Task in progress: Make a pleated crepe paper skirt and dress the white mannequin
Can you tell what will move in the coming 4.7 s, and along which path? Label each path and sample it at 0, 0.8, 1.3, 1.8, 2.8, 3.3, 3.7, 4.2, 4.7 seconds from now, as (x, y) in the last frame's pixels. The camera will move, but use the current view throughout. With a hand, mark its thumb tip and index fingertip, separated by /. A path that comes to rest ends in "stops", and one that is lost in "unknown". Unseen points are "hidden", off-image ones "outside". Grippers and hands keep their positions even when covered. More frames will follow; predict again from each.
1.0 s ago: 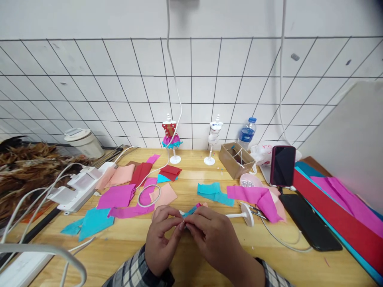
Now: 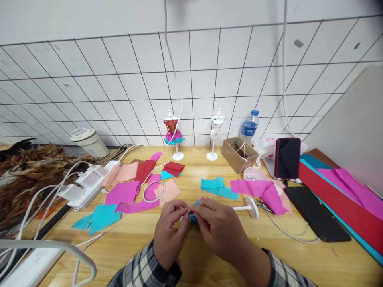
small white tape strip: (190, 214) (191, 214) (200, 219) hidden hidden hidden hidden hidden hidden
left hand: (188, 211)/(194, 212) (188, 215)/(193, 216) (193, 227)/(200, 226) (194, 254)/(205, 254) (189, 252)/(200, 251) (195, 245)/(201, 248) (196, 247)/(203, 246) (198, 245)/(205, 243) (206, 261)/(216, 246)
right hand: (198, 215)/(187, 211) (197, 217)/(193, 218) (202, 221)/(205, 221) unknown

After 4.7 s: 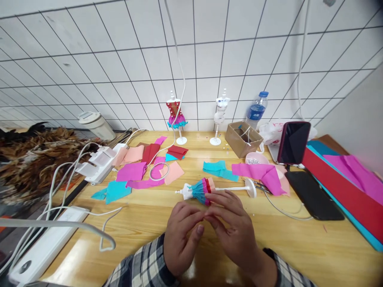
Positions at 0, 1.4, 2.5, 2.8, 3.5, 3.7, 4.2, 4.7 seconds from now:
white mannequin with layered teal, pink and red skirt: (202, 191) (204, 183) (204, 183) (205, 183) (204, 187) stops
left hand: (203, 226)/(213, 216) (201, 191)/(205, 191) (203, 191)/(205, 191) (203, 191)/(206, 192) (202, 191)/(202, 186) (200, 190)/(198, 189) stops
right hand: (208, 213)/(205, 216) (209, 194)/(208, 192) (210, 193)/(207, 192) (210, 192)/(208, 191) (210, 190)/(211, 189) (211, 190)/(212, 185) (208, 190)/(209, 188) (208, 188)/(209, 190)

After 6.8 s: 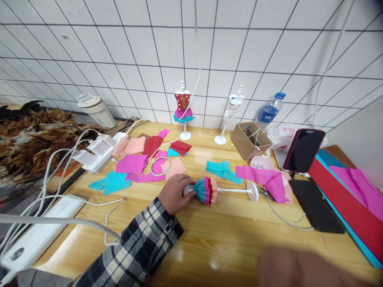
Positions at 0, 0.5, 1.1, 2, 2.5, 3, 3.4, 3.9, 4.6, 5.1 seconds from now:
white mannequin with layered teal, pink and red skirt: (205, 191) (214, 173) (193, 195) (195, 196) (196, 200) (173, 172) (179, 173) (181, 177) (174, 172) (175, 177)
left hand: (195, 192)/(196, 184) (148, 173)/(141, 163) (192, 190)/(191, 156) (188, 196)/(192, 164) (198, 188)/(186, 174) (157, 158)/(147, 156) (161, 161)/(162, 164) (168, 162)/(164, 163) (161, 160)/(164, 142) (164, 161)/(170, 151)
right hand: (238, 262)/(215, 242) (228, 186)/(221, 187) (199, 213)/(199, 225) (203, 212)/(205, 226) (206, 209)/(206, 222) (190, 195)/(185, 193) (187, 195)/(183, 186) (188, 194)/(185, 193) (190, 199)/(181, 205) (186, 207)/(180, 217)

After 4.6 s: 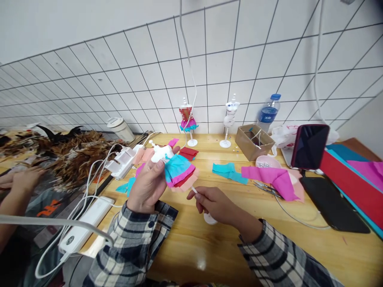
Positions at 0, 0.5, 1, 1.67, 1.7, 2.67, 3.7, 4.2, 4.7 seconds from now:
white mannequin with layered teal, pink and red skirt: (179, 171) (180, 175) (181, 178) (181, 185) (181, 185) (183, 195) (184, 185) (192, 191) (202, 201)
left hand: (167, 159)/(170, 147) (169, 161)/(175, 154) (175, 170)/(177, 156) (179, 171)/(176, 164) (179, 170)/(176, 164) unknown
right hand: (195, 195)/(188, 200) (191, 200)/(187, 210) (196, 201)/(192, 212) (201, 207)/(194, 219) (201, 207)/(194, 218) (205, 208)/(206, 219) (208, 183)/(206, 177) (204, 186)/(206, 191) (209, 191)/(212, 194)

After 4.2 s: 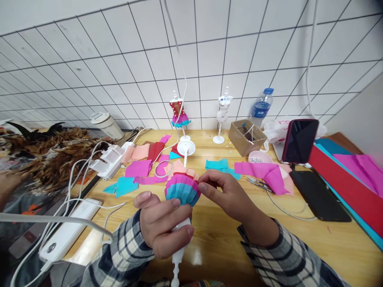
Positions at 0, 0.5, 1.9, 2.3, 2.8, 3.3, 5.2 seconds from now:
white mannequin with layered teal, pink and red skirt: (182, 191) (182, 206) (167, 165) (158, 179) (169, 186) (184, 191) hidden
right hand: (194, 186)/(197, 190) (199, 190)/(203, 194) (198, 196)/(193, 199) (209, 209)/(195, 228) (210, 213)/(198, 234) (212, 216)/(198, 237) unknown

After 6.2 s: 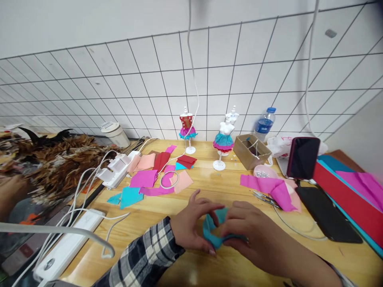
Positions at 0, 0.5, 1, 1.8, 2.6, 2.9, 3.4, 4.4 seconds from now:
teal crepe paper strip: (214, 227) (222, 211) (229, 216) (217, 219) (220, 222) (220, 221) (218, 221) (212, 225)
left hand: (218, 257)/(223, 209) (202, 212)/(203, 213) (204, 220)/(205, 222) (192, 216)/(191, 217) (193, 213)/(187, 213) (195, 220)/(193, 206) (208, 252)/(200, 217) (199, 249)/(203, 222)
right hand: (221, 239)/(219, 241) (254, 213)/(246, 212) (214, 230)/(208, 220) (205, 219)/(206, 221) (204, 215)/(207, 219) (204, 216)/(207, 218) (208, 222)/(209, 219) (218, 224)/(222, 230)

